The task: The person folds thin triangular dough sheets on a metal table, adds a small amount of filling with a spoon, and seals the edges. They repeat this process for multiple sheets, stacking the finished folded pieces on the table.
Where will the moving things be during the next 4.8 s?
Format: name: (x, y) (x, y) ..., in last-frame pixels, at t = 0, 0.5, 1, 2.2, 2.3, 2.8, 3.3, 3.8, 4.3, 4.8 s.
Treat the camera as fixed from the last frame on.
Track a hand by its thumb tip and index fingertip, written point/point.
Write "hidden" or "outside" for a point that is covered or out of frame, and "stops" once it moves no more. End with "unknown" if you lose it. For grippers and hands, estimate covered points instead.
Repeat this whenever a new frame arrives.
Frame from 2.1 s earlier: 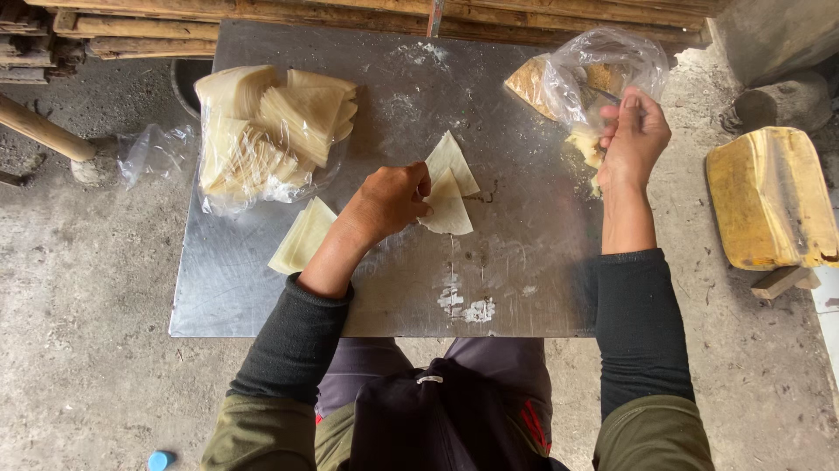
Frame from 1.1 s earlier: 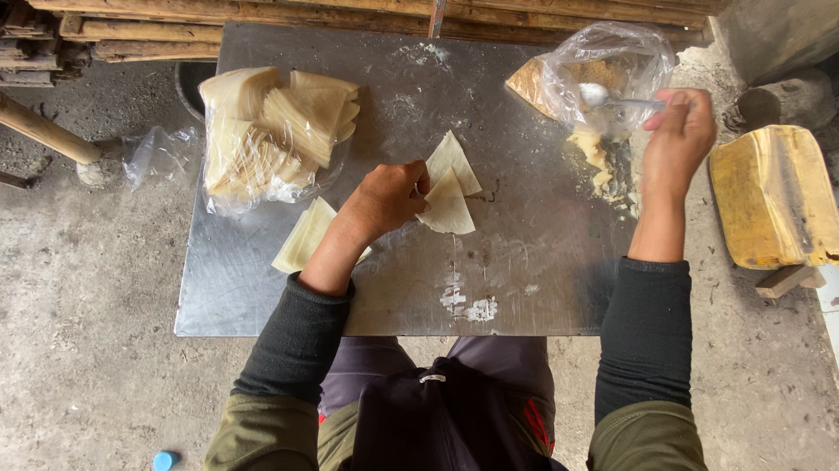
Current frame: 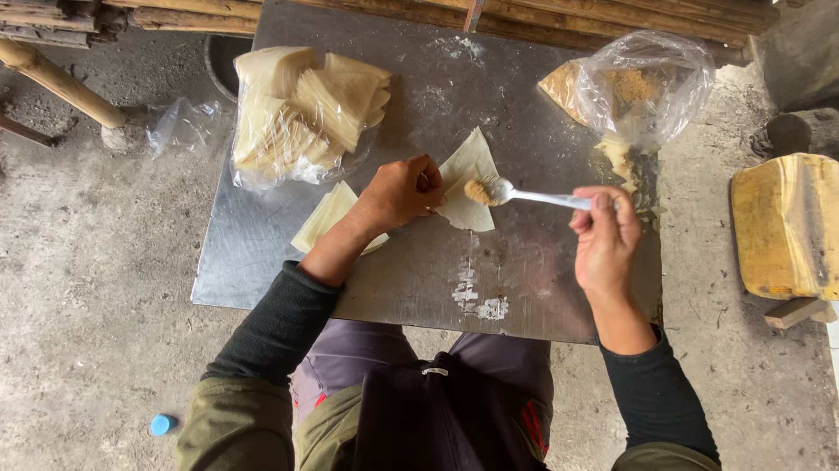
metal spoon: (532, 196) (506, 208) (512, 205) (631, 135) stops
left hand: (440, 199)/(434, 187) (435, 199)/(432, 193) (433, 201)/(432, 192) (438, 204)/(442, 191) (440, 205)/(442, 191) (443, 209)/(447, 201) (446, 209)/(450, 197) (449, 210)/(454, 204) (456, 215)/(458, 208) (459, 220)/(458, 211)
right hand: (601, 197)/(585, 196) (560, 232)/(549, 224) (574, 224)/(560, 216) (492, 233)/(485, 214) (483, 231)/(474, 219) (480, 219)/(474, 215) (465, 223)/(466, 209) (470, 232)/(465, 217) (470, 225)/(466, 218) (469, 238)/(471, 218)

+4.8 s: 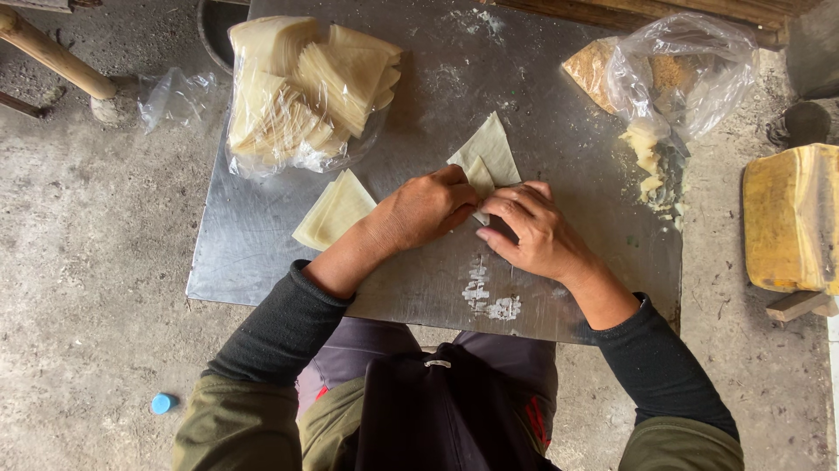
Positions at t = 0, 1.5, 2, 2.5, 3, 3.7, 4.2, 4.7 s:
triangular dough sheet: (478, 192) (478, 189) (474, 192) (470, 197) (471, 191) (473, 168) (471, 157) (491, 151)
left hand: (472, 212)/(471, 203) (466, 210)/(468, 202) (468, 206)/(463, 197) (468, 196)/(460, 184) (464, 192)/(458, 183) (461, 164)/(467, 151) (458, 165)/(466, 145) (458, 171)/(457, 130)
right hand: (482, 232)/(485, 212) (475, 220)/(480, 212) (475, 215)/(484, 206) (478, 209)/(483, 198) (478, 198)/(484, 188) (492, 183)/(485, 162) (492, 179)/(482, 161) (481, 153)/(486, 144)

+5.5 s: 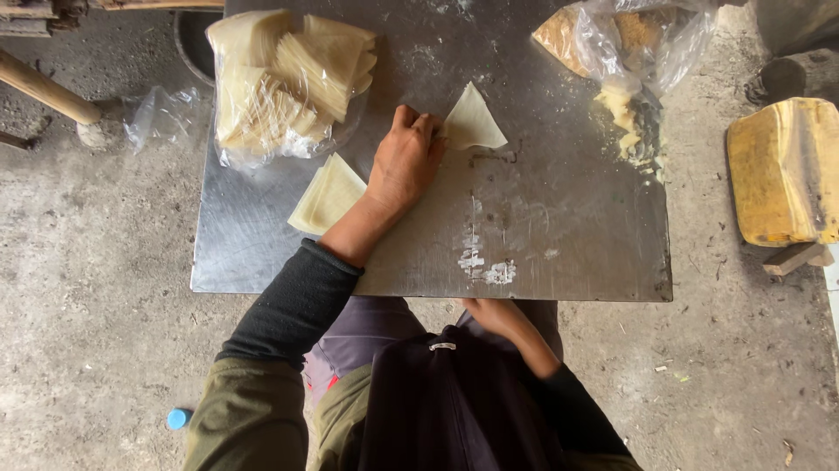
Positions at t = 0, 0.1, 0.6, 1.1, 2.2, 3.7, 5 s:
metal spoon: (642, 89) (642, 89) (642, 89) (644, 55) (692, 56) (702, 67) (643, 76)
right hand: (460, 303)/(462, 298) (457, 291)/(462, 284) (597, 245)/(587, 225) (651, 69)/(662, 60) (755, 73)/(742, 66) (751, 97)/(736, 84) (480, 145)/(472, 137)

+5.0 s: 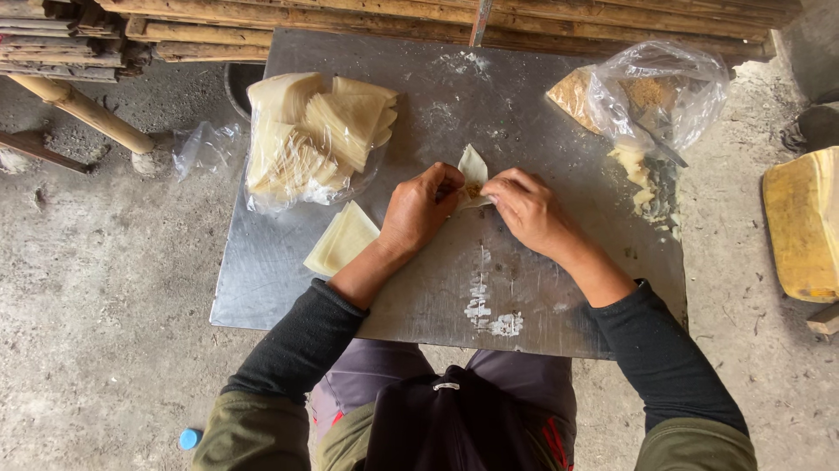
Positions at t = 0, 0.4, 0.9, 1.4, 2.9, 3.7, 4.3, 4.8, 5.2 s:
triangular dough sheet: (472, 179) (470, 178) (470, 175) (475, 184) (473, 180) (473, 175) (474, 189) (478, 172) (485, 168)
left hand: (457, 195)/(455, 182) (459, 193)/(460, 179) (467, 215)/(468, 186) (464, 209)/(469, 196) (463, 189)/(456, 179) (462, 185)/(459, 173) (459, 189)/(458, 179) (449, 186)/(467, 161) (448, 180)/(462, 157)
right hand: (493, 196)/(486, 189) (480, 200)/(478, 189) (483, 191)/(478, 183) (483, 200)/(481, 195) (482, 203)/(484, 190) (482, 181)/(480, 171) (482, 210)/(488, 191) (482, 183)/(483, 146) (495, 167)/(497, 162)

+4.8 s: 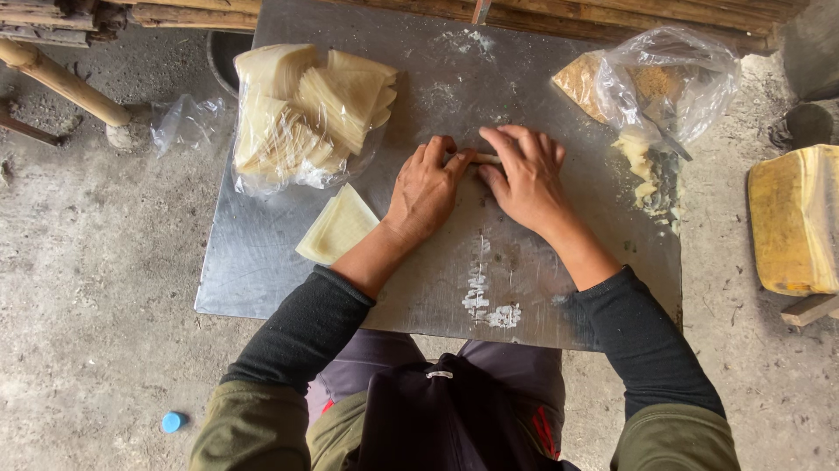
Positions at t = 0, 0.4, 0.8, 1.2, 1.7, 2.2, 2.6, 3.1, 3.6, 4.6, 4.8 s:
triangular dough sheet: (481, 158) (488, 154) (511, 288) hidden hidden hidden hidden hidden hidden hidden hidden
small stack of triangular dough sheets: (338, 226) (338, 226) (338, 226) (338, 226) (356, 236) (397, 210) (465, 132) (462, 139) (458, 132) (457, 124) (449, 119)
triangular dough sheet: hidden hidden hidden hidden hidden hidden hidden (496, 120) (500, 35) (483, 51) (483, 51)
left hand: (451, 172)/(470, 147) (450, 166)/(466, 142) (451, 165)/(461, 148) (364, 183)/(365, 169) (333, 251)/(316, 244) (387, 193)/(374, 181) (454, 115)/(447, 99) (447, 117)/(445, 109) (443, 105)/(441, 99) (439, 104)/(438, 95) (441, 107)/(439, 92)
right hand: (483, 170)/(486, 131) (498, 153)/(500, 148) (532, 301)/(522, 287) (468, 320)/(469, 323) (443, 414)/(426, 391) (474, 263)/(459, 242) (472, 146)/(480, 116) (513, 101)/(507, 103) (488, 58)/(484, 50) (470, 108)/(467, 91) (460, 128)/(463, 97)

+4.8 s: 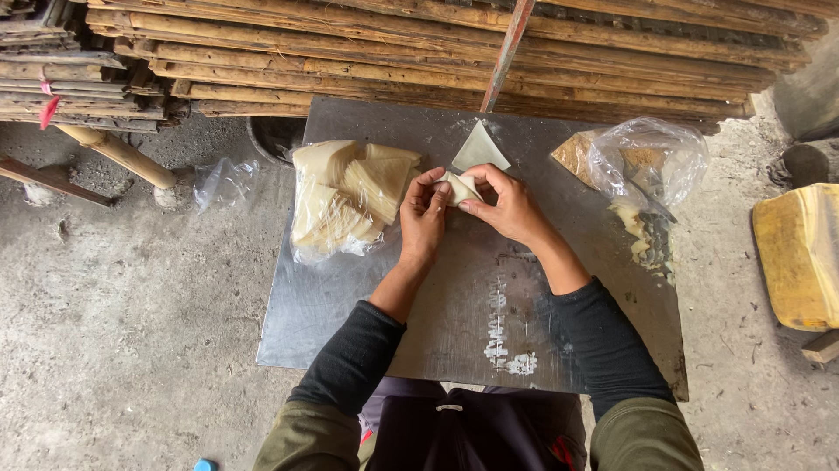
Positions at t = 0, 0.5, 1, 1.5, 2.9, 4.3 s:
small stack of triangular dough sheets: (454, 191) (469, 199) (466, 205) (466, 204) (465, 204) (457, 199)
triangular dough sheet: (465, 186) (516, 148) (481, 148) (478, 147) (470, 155) (470, 155)
right hand: (462, 207)/(463, 181) (527, 140)/(524, 140) (487, 158)/(480, 151) (475, 169)/(471, 162) (474, 163)/(476, 156) (482, 139)/(488, 139)

